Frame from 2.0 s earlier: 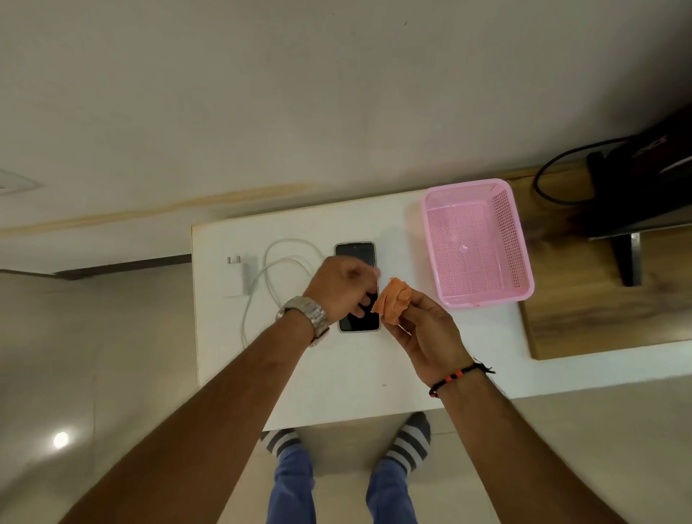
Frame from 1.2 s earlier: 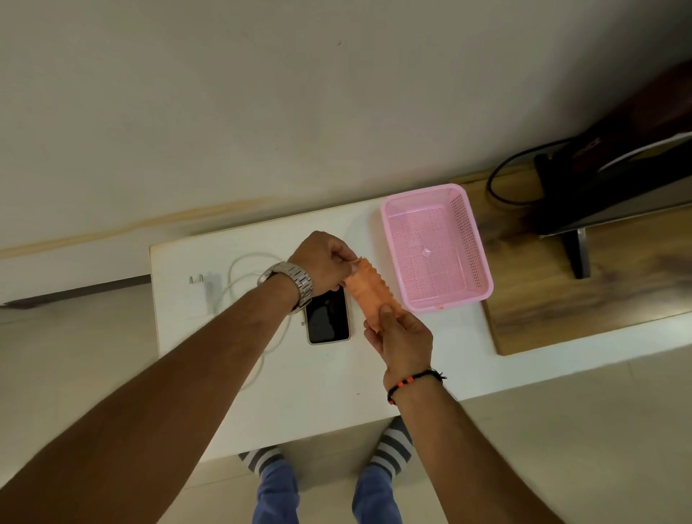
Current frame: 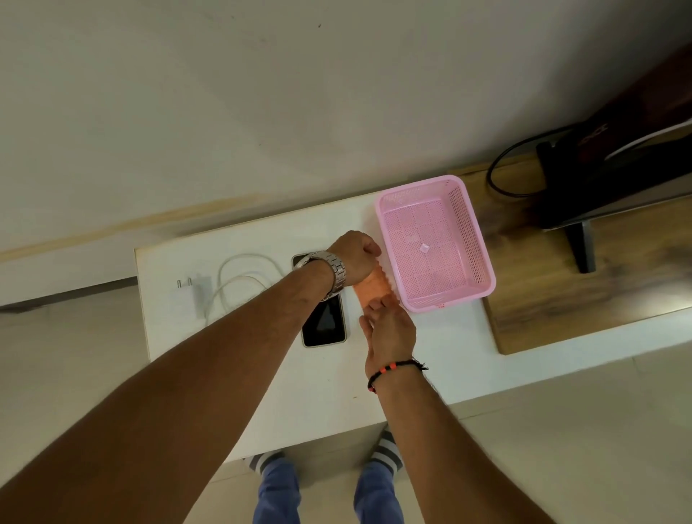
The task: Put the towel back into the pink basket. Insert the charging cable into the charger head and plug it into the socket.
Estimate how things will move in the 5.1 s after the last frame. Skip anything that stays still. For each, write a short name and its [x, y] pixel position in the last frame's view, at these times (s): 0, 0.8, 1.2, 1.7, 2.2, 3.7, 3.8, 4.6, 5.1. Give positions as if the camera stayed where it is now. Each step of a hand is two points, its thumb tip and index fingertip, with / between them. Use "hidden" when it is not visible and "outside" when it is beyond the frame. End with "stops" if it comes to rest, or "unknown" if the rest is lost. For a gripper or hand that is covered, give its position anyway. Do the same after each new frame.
white charger head: [186, 301] [181, 305] [178, 306] [176, 303] [169, 285] [144, 240] [142, 242] [67, 260] outside
white charging cable: [221, 291] [221, 291] [221, 291] [221, 291] [221, 291] [155, 431] [152, 432] [139, 434] [108, 424]
left hand: [370, 256]/[379, 251] [174, 268]/[182, 268] [174, 290]/[173, 294] [173, 289]/[176, 294] [164, 274]/[172, 270] [131, 225]/[144, 218] [129, 226]/[139, 217] [54, 241]/[76, 237] outside
right hand: [379, 309]/[376, 298] [245, 301]/[235, 292] [200, 307]/[182, 313] [201, 303]/[190, 293] [239, 374]/[236, 356] [175, 276]/[173, 277] [169, 274]/[161, 277] [78, 269]/[86, 257] outside

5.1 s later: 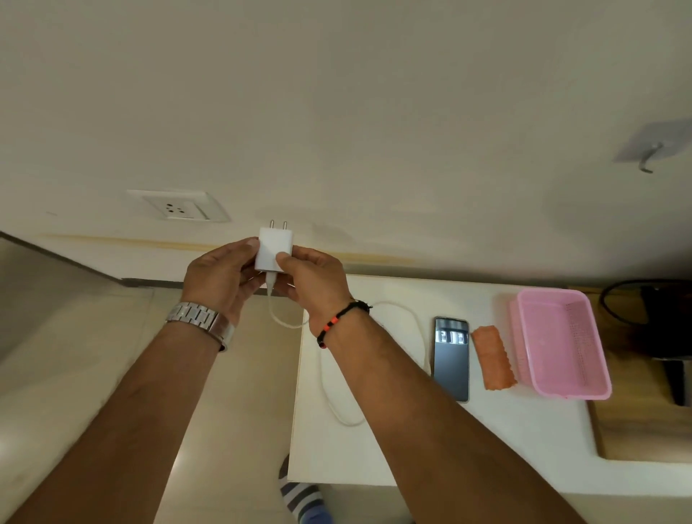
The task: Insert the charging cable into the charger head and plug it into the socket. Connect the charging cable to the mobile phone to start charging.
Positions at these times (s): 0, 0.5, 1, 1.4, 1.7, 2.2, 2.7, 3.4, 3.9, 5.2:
white charger head: [275, 248] [195, 246] [175, 235] [172, 227] stops
white charging cable: [333, 411] [224, 317] [210, 311] [211, 309] [260, 361] [269, 379] [292, 382] [283, 385] [312, 387] [340, 381]
black smartphone: [451, 359] [451, 359] [451, 359] [451, 359] [451, 359] [451, 359] [451, 359] [451, 359] [451, 359] [430, 305]
left hand: [255, 247]/[259, 244] [180, 245]/[184, 242] [160, 237]/[164, 232] [160, 228]/[162, 227] [159, 222]/[161, 222] [148, 255]/[199, 270] [283, 313]/[287, 324] [388, 340]/[399, 333] [427, 377]/[422, 376] [441, 308]/[431, 308]
right hand: [281, 262]/[280, 254] [202, 262]/[203, 254] [181, 251]/[183, 244] [175, 242]/[168, 241] [173, 237]/[171, 240] [222, 272]/[217, 282] [342, 327]/[335, 330] [416, 361]/[410, 363] [426, 362]/[422, 370] [484, 350]/[474, 354]

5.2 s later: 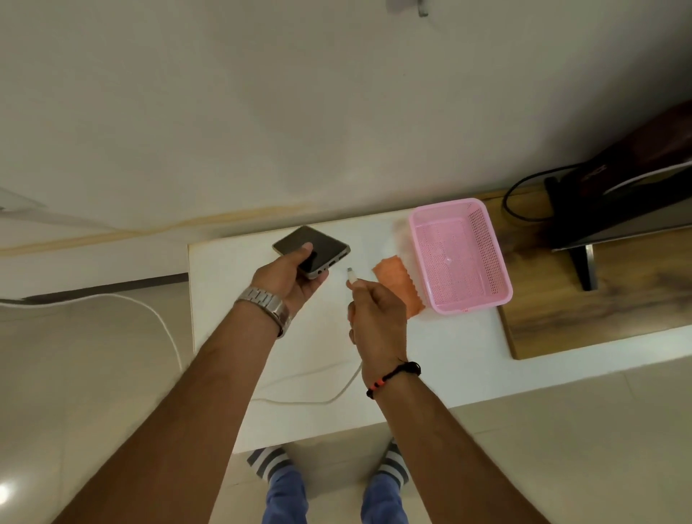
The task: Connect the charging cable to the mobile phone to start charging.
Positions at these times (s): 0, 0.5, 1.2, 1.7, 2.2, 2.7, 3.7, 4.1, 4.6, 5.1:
white charging cable: [176, 357] [161, 358] [156, 344] [137, 349] [135, 356] [143, 350] [135, 385] stops
black smartphone: [313, 250] [304, 237] [289, 225] [262, 217] [262, 212] [269, 255] [258, 305] [250, 305] [233, 291] [233, 291]
left hand: [314, 250]/[311, 253] [304, 236]/[304, 239] [292, 232]/[290, 230] [225, 189]/[295, 203] [228, 193]/[299, 198] [241, 230]/[277, 247] [250, 300]/[245, 308] [225, 287]/[224, 308] outside/[9, 262] outside
right hand: [356, 284]/[345, 291] [333, 264]/[321, 267] [320, 275]/[310, 281] [293, 283]/[277, 298] [290, 287]/[277, 300] [308, 267]/[299, 267] [280, 307]/[283, 299] [267, 295]/[270, 287] [83, 265]/[89, 260] outside

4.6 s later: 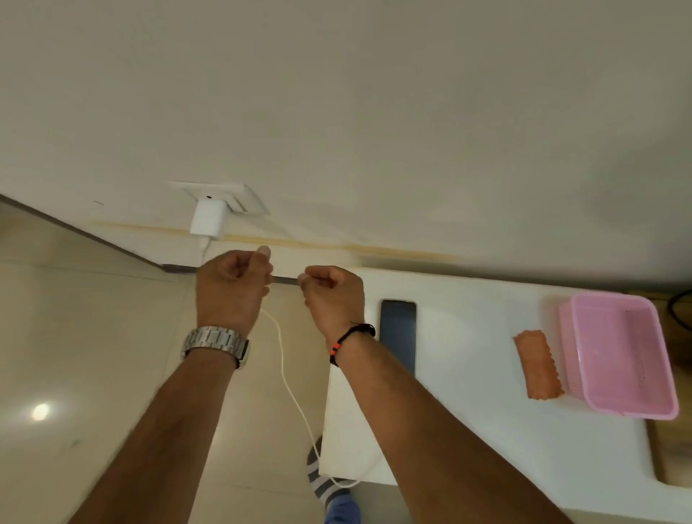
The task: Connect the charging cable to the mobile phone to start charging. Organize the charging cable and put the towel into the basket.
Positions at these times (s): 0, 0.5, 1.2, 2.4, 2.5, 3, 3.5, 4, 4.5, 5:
left hand: [264, 248]/[268, 266] [196, 203]/[203, 219] [206, 206]/[219, 221] [199, 229]/[201, 207] [200, 230]/[200, 203] [194, 234]/[186, 205] [223, 265]/[221, 225] [314, 320]/[310, 278] [358, 372]/[355, 337] [383, 427]/[376, 415]
right hand: [302, 277]/[304, 273] [212, 249]/[218, 272] [208, 250]/[204, 262] [248, 232]/[241, 217] [249, 233]/[240, 217] [240, 240]/[232, 216] [259, 252]/[257, 237] [346, 314]/[352, 286] [435, 372]/[435, 346] [402, 423]/[402, 416]

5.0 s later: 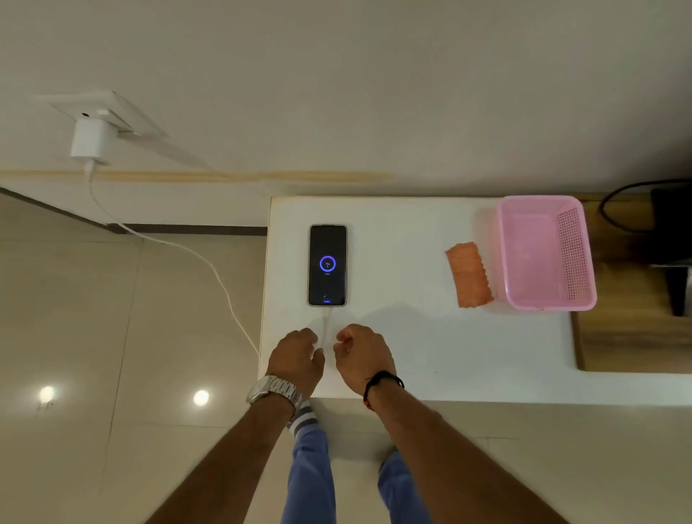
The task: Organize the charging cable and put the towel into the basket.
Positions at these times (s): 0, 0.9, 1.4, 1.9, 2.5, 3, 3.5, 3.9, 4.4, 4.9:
small orange cloth: [469, 274] [469, 274] [469, 274] [469, 274] [469, 274] [469, 274] [469, 274] [473, 276] [466, 277] [502, 266]
white charging cable: [242, 327] [239, 340] [241, 341] [243, 343] [240, 342] [241, 334] [261, 306] stops
left hand: [321, 348]/[316, 339] [338, 393]/[336, 403] [338, 394]/[335, 413] [336, 407]/[334, 418] [326, 403]/[325, 408] [333, 383]/[319, 389] [398, 289]/[395, 283] [460, 264]/[453, 254] [456, 260]/[457, 258] [506, 251]/[503, 252]
right hand: [337, 342]/[340, 337] [330, 345]/[332, 344] [334, 344]/[333, 345] [334, 358]/[340, 359] [330, 359]/[337, 362] [334, 337]/[345, 339] [412, 293]/[414, 293] [474, 309]/[472, 307] [479, 297]/[478, 310] [511, 296]/[521, 292]

